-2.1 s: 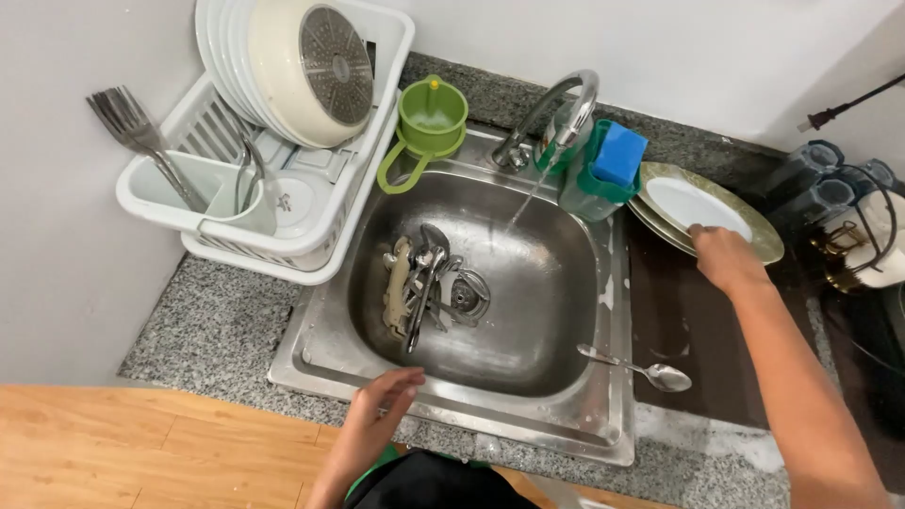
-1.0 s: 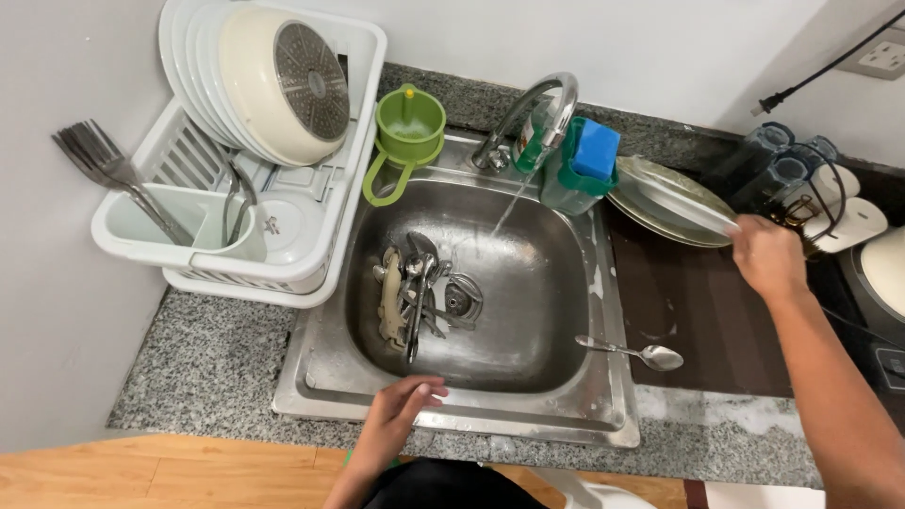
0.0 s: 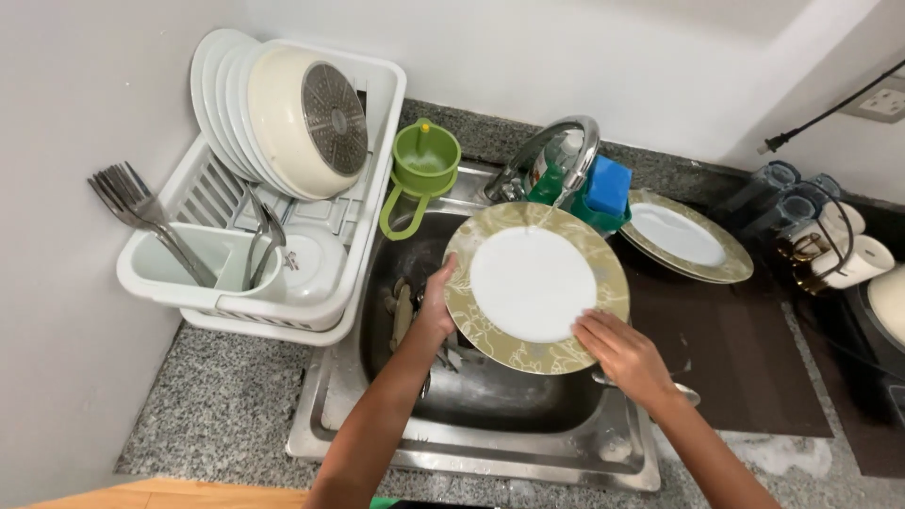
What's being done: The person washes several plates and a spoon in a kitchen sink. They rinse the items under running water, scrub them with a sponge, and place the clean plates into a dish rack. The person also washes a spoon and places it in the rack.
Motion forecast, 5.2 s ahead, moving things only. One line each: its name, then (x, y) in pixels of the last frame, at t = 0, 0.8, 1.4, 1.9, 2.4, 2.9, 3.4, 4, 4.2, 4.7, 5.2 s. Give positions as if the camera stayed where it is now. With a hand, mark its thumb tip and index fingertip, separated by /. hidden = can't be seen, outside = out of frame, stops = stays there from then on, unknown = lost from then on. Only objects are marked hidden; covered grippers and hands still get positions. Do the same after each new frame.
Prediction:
white plate with green patterned rim: (534, 286) (514, 284) (504, 277) (510, 285) (488, 280) (509, 287) (518, 299) (513, 279) (521, 285) (548, 292) (559, 299)
left hand: (455, 249)/(484, 259) (436, 255)/(466, 262) (426, 251)/(457, 259) (437, 249)/(467, 259) (418, 244)/(451, 253) (440, 265)/(453, 280) (439, 231)/(469, 244) (453, 229)/(475, 235) (449, 252)/(458, 260) (463, 254)/(465, 265) (467, 286)/(476, 292)
right hand: (582, 342)/(572, 325) (456, 250)/(462, 216) (480, 273)/(480, 233) (480, 241)/(489, 209) (520, 296)/(537, 260) (551, 280)/(560, 272) (553, 340)/(534, 328) (594, 304)/(573, 303) (601, 284)/(591, 294) (632, 320)/(619, 329) (644, 324)/(622, 324)

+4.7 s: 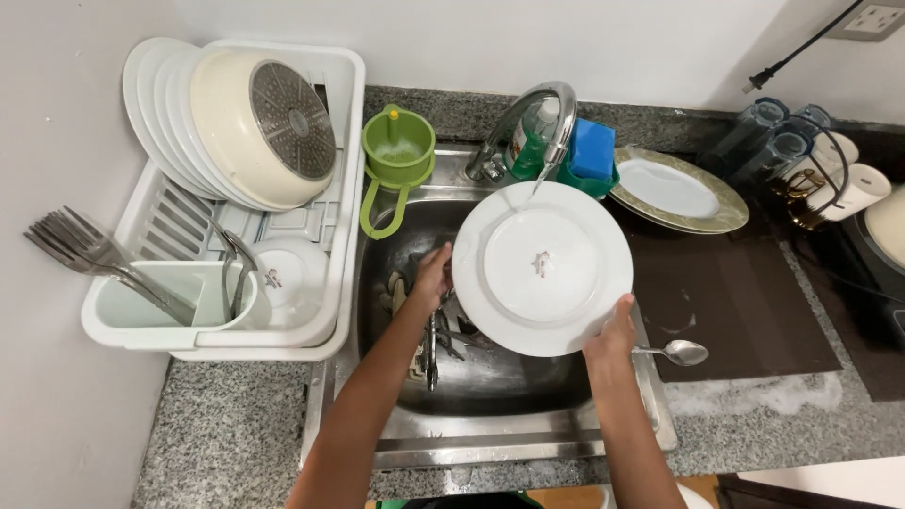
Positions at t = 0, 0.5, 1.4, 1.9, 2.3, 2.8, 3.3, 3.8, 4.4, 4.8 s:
white plate with green patterned rim: (542, 267) (553, 273) (568, 248) (490, 268) (474, 262) (463, 249) (477, 244) (501, 259) (517, 254) (496, 266)
left hand: (450, 240)/(455, 250) (460, 271)/(470, 275) (478, 202)/(487, 190) (410, 245)/(420, 246) (399, 247)/(413, 252) (405, 256)/(417, 263) (406, 276)/(412, 271) (413, 274)/(470, 305) (433, 226)/(454, 231) (403, 260)/(422, 268)
right hand: (629, 285)/(617, 294) (641, 290)/(619, 292) (649, 303)/(617, 314) (578, 266)/(572, 289) (553, 248)/(547, 267) (523, 228)/(515, 244) (540, 199)/(550, 227) (559, 222)/(575, 247) (570, 317)/(564, 274) (438, 285)/(444, 245)

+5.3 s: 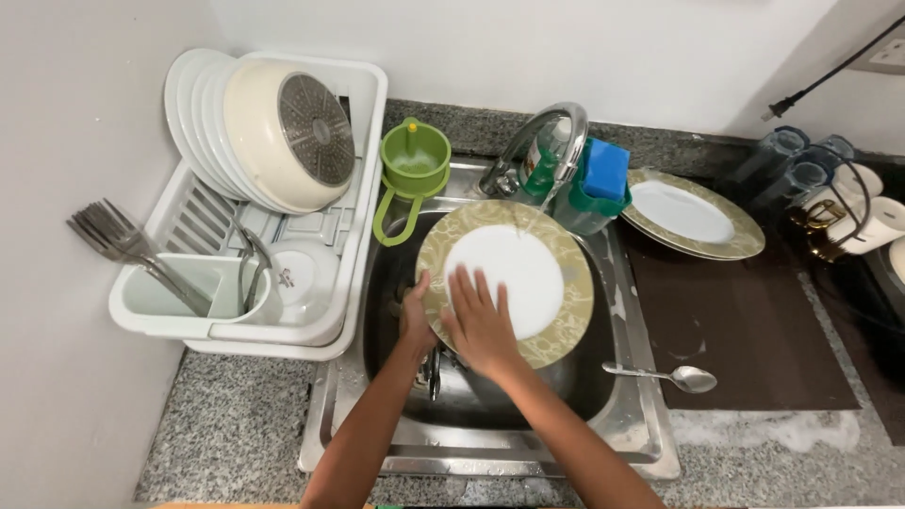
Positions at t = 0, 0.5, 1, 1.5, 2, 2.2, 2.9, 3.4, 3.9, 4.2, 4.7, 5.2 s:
white plate with green patterned rim: (505, 283) (528, 302) (525, 300) (509, 291) (522, 285) (525, 279) (522, 288) (531, 294) (486, 299) (481, 301) (439, 122) (332, 84)
left hand: (431, 265)/(438, 274) (448, 276)/(468, 283) (449, 278)/(471, 285) (431, 273)/(454, 278) (460, 284)/(464, 294) (465, 258)/(449, 260) (443, 284)/(439, 292) (473, 298)/(475, 304) (435, 293)/(467, 310) (425, 301)/(460, 322) (415, 348)/(426, 354) (406, 367)/(412, 359)
right hand: (439, 313)/(448, 277) (449, 286)/(461, 250) (472, 283)/(494, 249) (558, 278)/(572, 280) (570, 268)/(580, 264) (590, 284)/(594, 286) (578, 275)/(583, 277) (578, 296)/(587, 306) (529, 333)/(531, 330) (518, 321)/(533, 330) (458, 80)/(471, 48) (326, 14)/(322, 5)

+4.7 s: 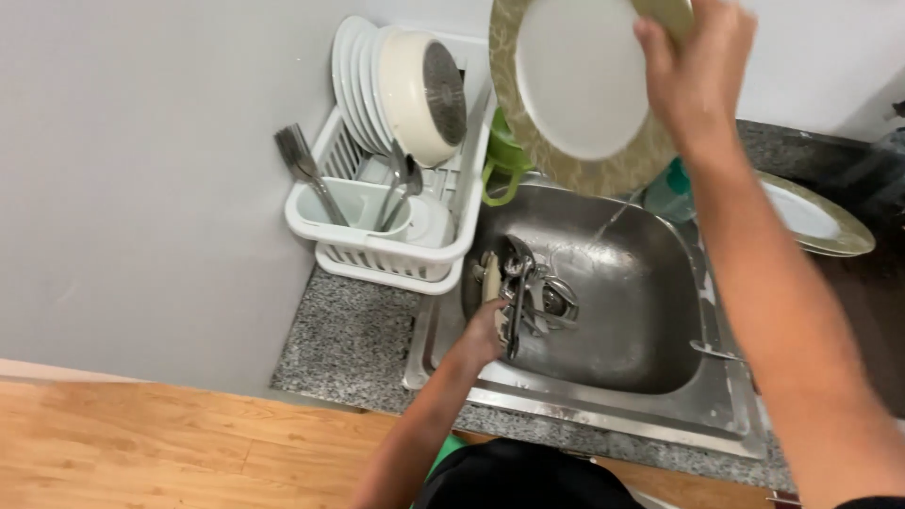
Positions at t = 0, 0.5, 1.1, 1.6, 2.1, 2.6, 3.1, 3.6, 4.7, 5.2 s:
white plate with green patterned rim: (588, 73) (479, 44) (468, 115) (430, 98) (430, 95) (421, 94) stops
white plate with green patterned rim: (802, 213) (802, 213) (802, 213) (802, 213) (802, 213) (802, 213) (799, 207) (795, 209) (794, 255) (797, 253)
white plate with green patterned rim: (813, 250) (813, 250) (813, 250) (813, 250) (813, 250) (813, 250) (813, 250) (817, 220) (822, 261) (835, 258)
left hand: (510, 299)/(515, 310) (504, 312)/(504, 311) (515, 324)/(485, 320) (516, 326)/(484, 327) (510, 328)/(491, 318) (495, 347)/(484, 333) (509, 331)/(497, 321) (506, 330)/(495, 318) (514, 335)/(506, 322) (514, 333)/(506, 320)
right hand: (643, 19)/outside outside (458, 45)/(478, 6) (383, 26)/(430, 1) (385, 11)/(437, 5) (882, 180)/outside (824, 230)/outside (819, 234)/(826, 239) (821, 295)/(830, 292) (818, 298)/(842, 320)

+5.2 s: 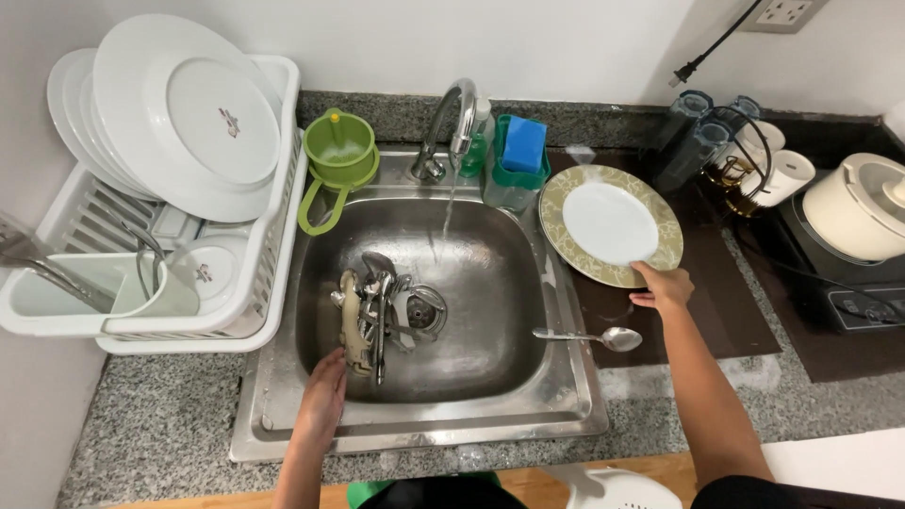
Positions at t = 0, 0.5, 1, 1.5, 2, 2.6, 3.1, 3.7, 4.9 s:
white plate with green patterned rim: (611, 223) (612, 222) (637, 259) (483, 294) (431, 290) (440, 297) (445, 299) (444, 306) (453, 284)
white plate with green patterned rim: (608, 233) (588, 231) stops
left hand: (341, 363)/(341, 348) (339, 361)/(343, 346) (334, 367)/(343, 351) (355, 296)/(386, 290) (325, 265)/(338, 268) (376, 286)/(354, 289) (367, 316)/(363, 308) (362, 327)/(363, 323) (360, 306)/(363, 293)
right hand: (630, 262)/(656, 277) (630, 258)/(678, 272) (665, 291)/(688, 294) (502, 336)/(523, 326) (452, 327)/(472, 316) (462, 332)/(479, 322) (458, 337)/(482, 323) (459, 339)/(484, 328) (472, 330)/(479, 323)

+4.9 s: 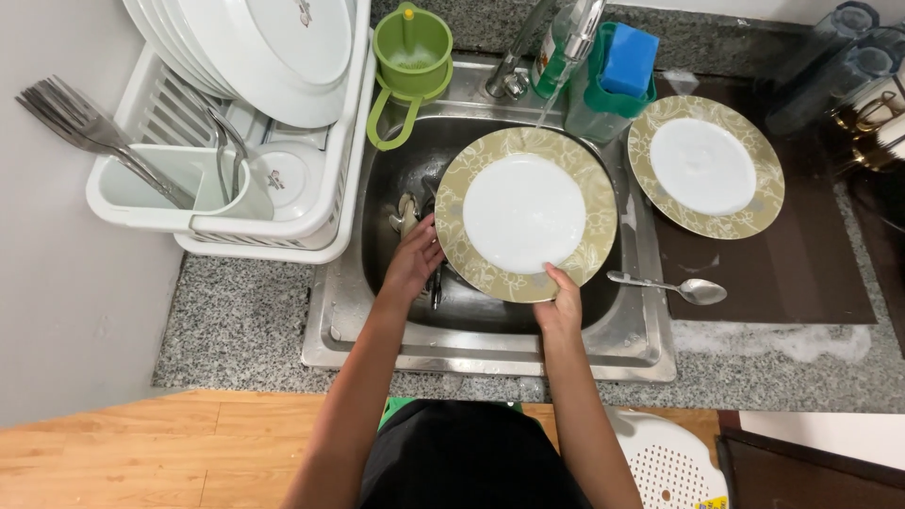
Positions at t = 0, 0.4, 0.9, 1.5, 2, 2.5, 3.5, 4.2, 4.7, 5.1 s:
white plate with green patterned rim: (525, 213) (524, 210) (508, 219) (515, 216) (523, 217) (514, 227) (514, 216) (517, 206) (525, 209) (487, 230)
left hand: (432, 227)/(434, 214) (433, 231)/(432, 219) (429, 224)/(430, 212) (430, 226)/(430, 217) (436, 231)/(433, 227) (437, 226)/(435, 223) (430, 225)/(429, 219) (428, 222)/(427, 217) (423, 213)/(448, 235) (383, 205)/(444, 204)
right hand: (546, 263)/(550, 257) (545, 263)/(554, 252) (538, 260)/(543, 256) (544, 260)/(547, 255) (546, 261)/(558, 253) (543, 261)/(551, 258) (538, 258)/(548, 250) (533, 260)/(549, 246) (546, 268)/(566, 261) (540, 270)/(523, 257)

